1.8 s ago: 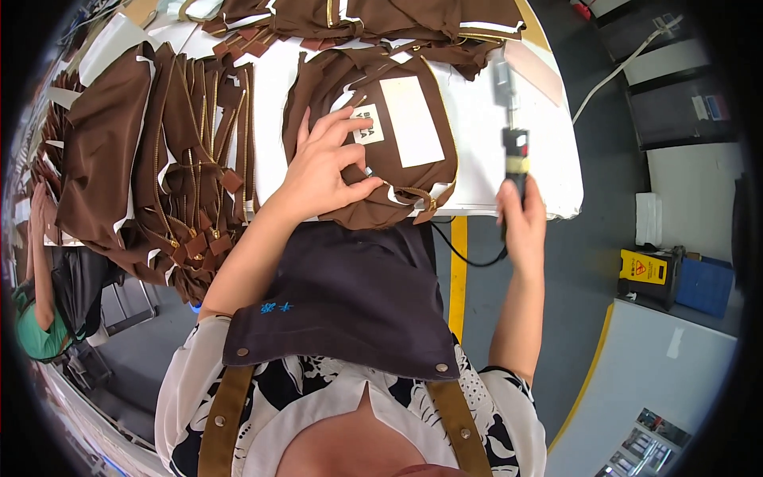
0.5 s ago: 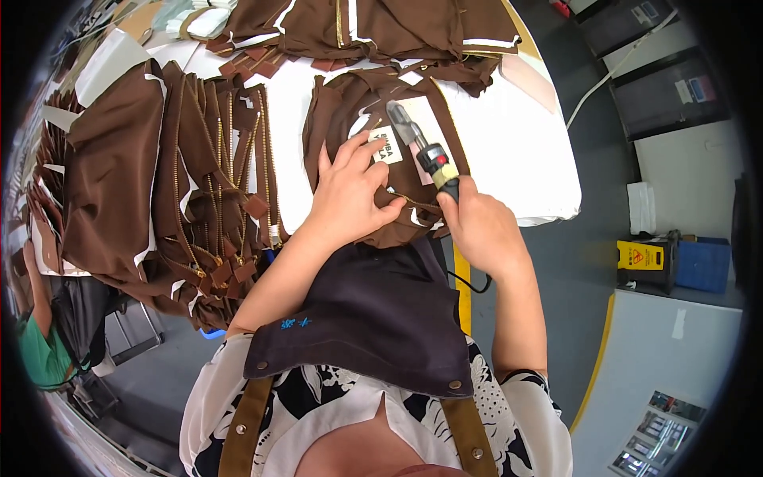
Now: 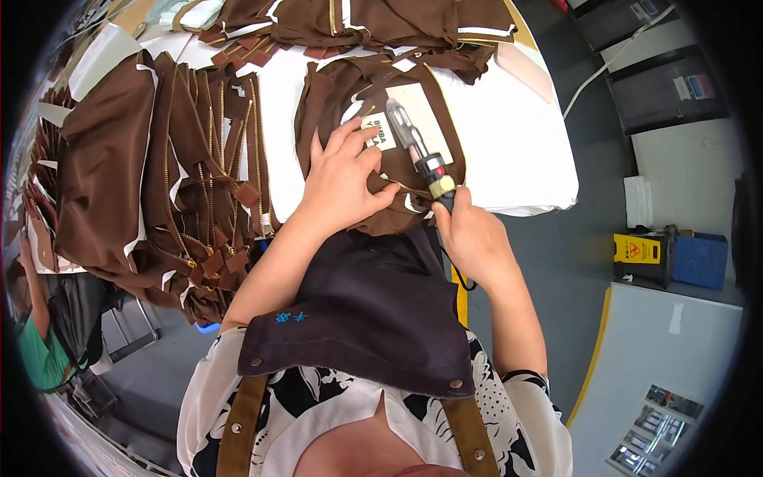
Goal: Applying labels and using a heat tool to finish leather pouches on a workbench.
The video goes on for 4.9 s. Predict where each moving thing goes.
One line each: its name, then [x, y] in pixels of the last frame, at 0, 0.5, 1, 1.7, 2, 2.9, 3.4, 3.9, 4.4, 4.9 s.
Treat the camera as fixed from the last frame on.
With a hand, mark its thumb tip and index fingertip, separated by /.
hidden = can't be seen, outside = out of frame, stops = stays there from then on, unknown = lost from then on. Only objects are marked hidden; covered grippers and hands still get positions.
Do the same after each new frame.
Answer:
black handheld heat tool: [429, 165] [479, 218] [451, 200] [429, 167] [411, 120] [439, 189] [468, 225] [540, 105] [521, 99] [521, 99]
pale pink card: [422, 124] [422, 124] [422, 124] [422, 124] [422, 124] [422, 124] [422, 124] [422, 124] [416, 125] [433, 110]
brown zippered fabric pouch: [379, 145] [381, 145] [381, 144] [380, 147] [377, 148] [379, 143] [379, 144] [379, 145] [369, 150] [306, 89]
right hand: [438, 206]/[458, 209] [510, 261]/[530, 254] [460, 250]/[477, 235] [441, 208]/[463, 209] [425, 158]/[444, 163] [450, 231]/[471, 230] [487, 265]/[506, 256] [542, 140]/[546, 147] [431, 118]/[435, 99] [443, 76]/[431, 65]

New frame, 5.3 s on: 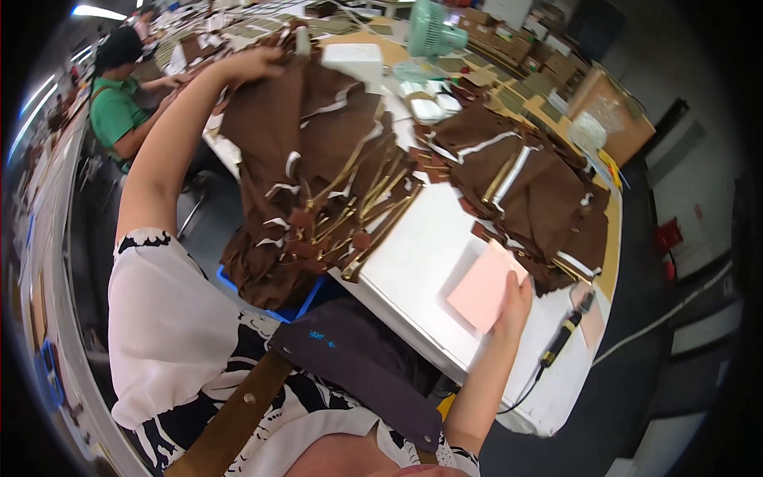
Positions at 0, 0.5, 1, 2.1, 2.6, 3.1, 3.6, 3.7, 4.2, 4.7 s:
pale pink card: [485, 286] [486, 288] [481, 290] [497, 332] stops
brown zippered fabric pouch: [536, 197] [536, 197] [539, 197] [445, 271] [442, 278] [442, 285] [430, 286] [420, 289] [442, 260] [435, 266]
left hand: [278, 77]/[283, 61] [473, 159]/[463, 143] [501, 199]/[492, 178] [439, 276]/[421, 272] [427, 256]/[441, 268] [454, 288]/[442, 282] [384, 227]/[372, 226] [382, 220]/[378, 216] [425, 179]/[425, 151] [462, 206]/[463, 201]
right hand: [512, 272]/[510, 264] [509, 273]/[511, 273] [506, 273]/[507, 273] [450, 266]/[457, 253] [475, 271]/[472, 264] [453, 281]/[469, 244] [527, 308]/[528, 285] [515, 309]/[515, 290] [508, 278]/[501, 254] [464, 240]/[501, 211]

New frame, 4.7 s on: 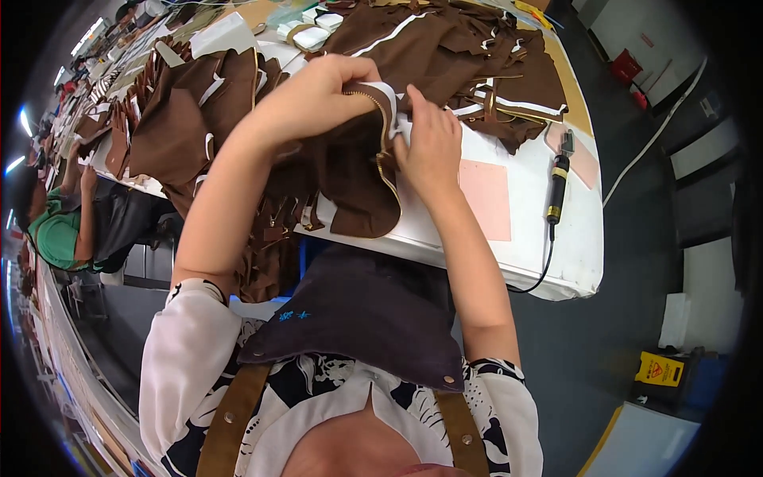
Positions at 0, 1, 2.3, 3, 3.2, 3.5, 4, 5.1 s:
pale pink card: [484, 199] [484, 199] [484, 199] [496, 203] [492, 201] [485, 198] [510, 205] [448, 174]
brown zippered fabric pouch: [348, 167] [329, 139] [382, 178] [399, 181] [401, 181] [401, 183] stops
left hand: [367, 98]/[367, 94] [262, 46]/[289, 37] [352, 175]/[338, 164] [398, 202]/[396, 154] [403, 209]/[399, 154] [405, 216]/[400, 156] [408, 219]/[401, 154] [405, 229]/[406, 159]
right hand: [398, 133]/[417, 84] [406, 176]/[391, 139] [402, 215]/[436, 174] [476, 234]/[527, 205] [472, 229]/[529, 202] [461, 231]/[525, 201] [527, 206]/[522, 209] [463, 176]/[471, 187]

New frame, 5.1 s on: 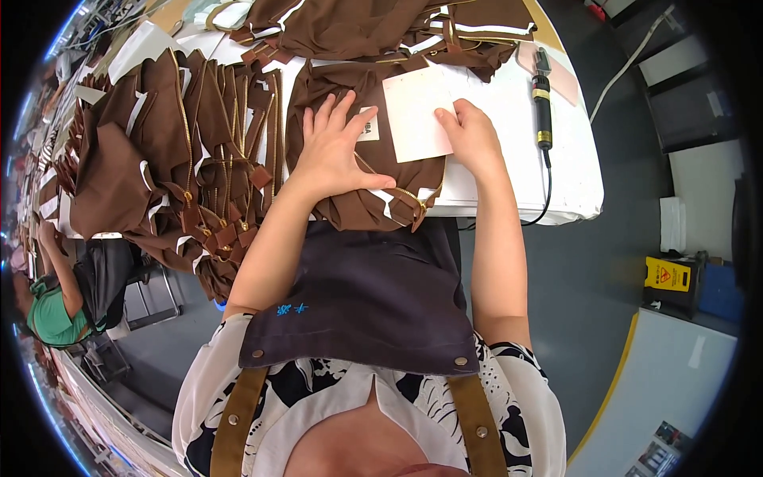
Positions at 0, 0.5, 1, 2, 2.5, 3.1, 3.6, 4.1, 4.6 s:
black handheld heat tool: [541, 95] [541, 95] [541, 95] [541, 95] [541, 95] [541, 95] [540, 91] [541, 147] [434, 204]
pale pink card: [421, 114] [410, 120] [405, 125] [416, 122] stops
brown zippered fabric pouch: [370, 143] [368, 142] [367, 143] [378, 144] stops
left hand: [388, 186]/[370, 110] [385, 189]/[372, 110] [385, 188]/[373, 111] [391, 201]/[398, 149] [390, 211]/[398, 156] [388, 206]/[392, 159] [387, 217]/[393, 170] [390, 203]/[393, 182] [392, 201]/[396, 188]
right hand: [438, 113]/[448, 123] [423, 115]/[433, 129] [437, 159]/[434, 138] [454, 195]/[446, 181] [470, 188]/[463, 183] [431, 139]/[430, 111] [539, 111]/[559, 97] [522, 191]/[533, 172] [438, 247]/[457, 223]

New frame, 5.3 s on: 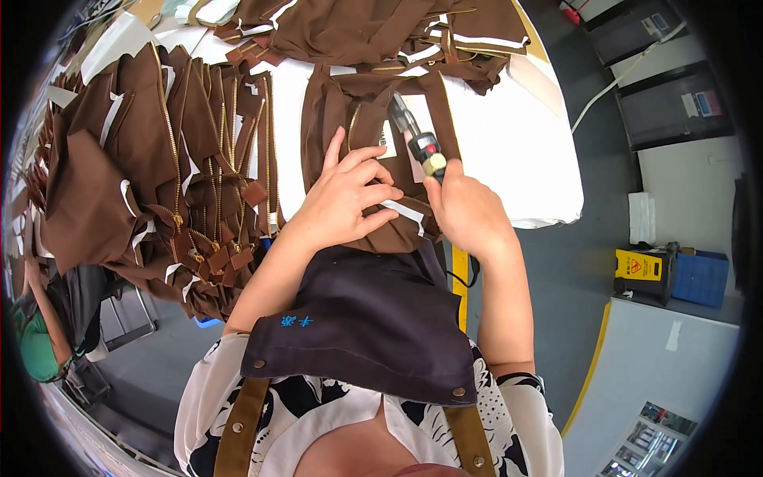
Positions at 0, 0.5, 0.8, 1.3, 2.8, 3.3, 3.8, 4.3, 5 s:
black handheld heat tool: [423, 145] [426, 171] [439, 210] [487, 235] [427, 164] [450, 226] [566, 132] [538, 120] [538, 120]
pale pink card: [421, 123] [421, 123] [421, 123] [421, 123] [421, 123] [421, 123] [421, 123] [431, 151] [395, 125]
brown zippered fabric pouch: [381, 159] [383, 157] [384, 158] [383, 159] [381, 160] [385, 156] [389, 161] [385, 163] [117, 142]
left hand: [393, 216]/[394, 199] [394, 213]/[395, 196] [393, 214]/[395, 195] [393, 213]/[395, 195] [392, 216]/[394, 194] [392, 212]/[393, 190] [357, 147]/[336, 111] [369, 98]/[368, 74] unknown
right hand: [429, 180]/[452, 187] [430, 207]/[452, 210] [443, 247]/[463, 249] [510, 273]/[529, 266] [431, 199]/[452, 205] [457, 261]/[478, 260] [559, 165]/[569, 160] [449, 119]/[447, 102] [405, 91]/[399, 82]

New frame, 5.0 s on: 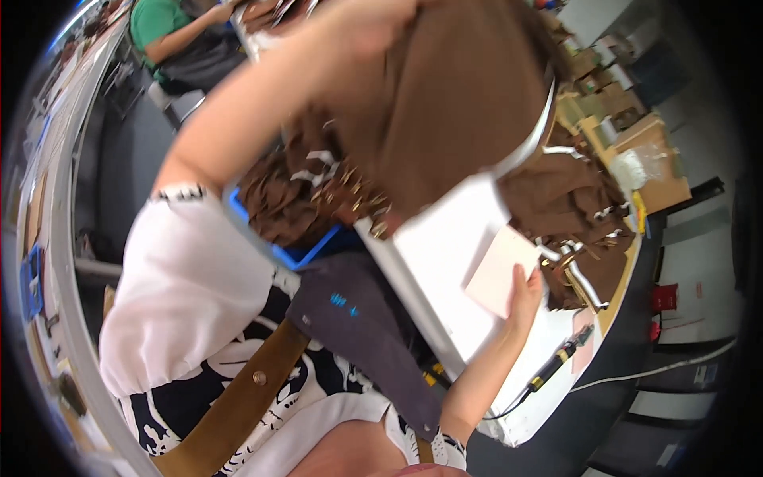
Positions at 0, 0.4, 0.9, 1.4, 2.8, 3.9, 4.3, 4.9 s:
pale pink card: [502, 271] [501, 274] [505, 279] [514, 290] [550, 351] stops
brown zippered fabric pouch: [453, 101] [373, 94] [387, 88] [415, 77] stops
brown zippered fabric pouch: [560, 197] [560, 197] [560, 197] [551, 190] [486, 247] [475, 258] [511, 234] [483, 228]
left hand: outside [373, 67]/[361, 40] [476, 88]/[487, 66] [524, 219]/[534, 212] [501, 214]/[495, 218] [433, 303]/[454, 296] [536, 152]/[551, 146] [486, 145]/[499, 126]
right hand: [518, 265]/[520, 257] [522, 271]/[530, 267] [513, 275]/[524, 273] [508, 274]/[514, 275] [484, 290]/[506, 275] [539, 285]/[540, 283] [563, 276]/[561, 262] [462, 284]/[491, 274]

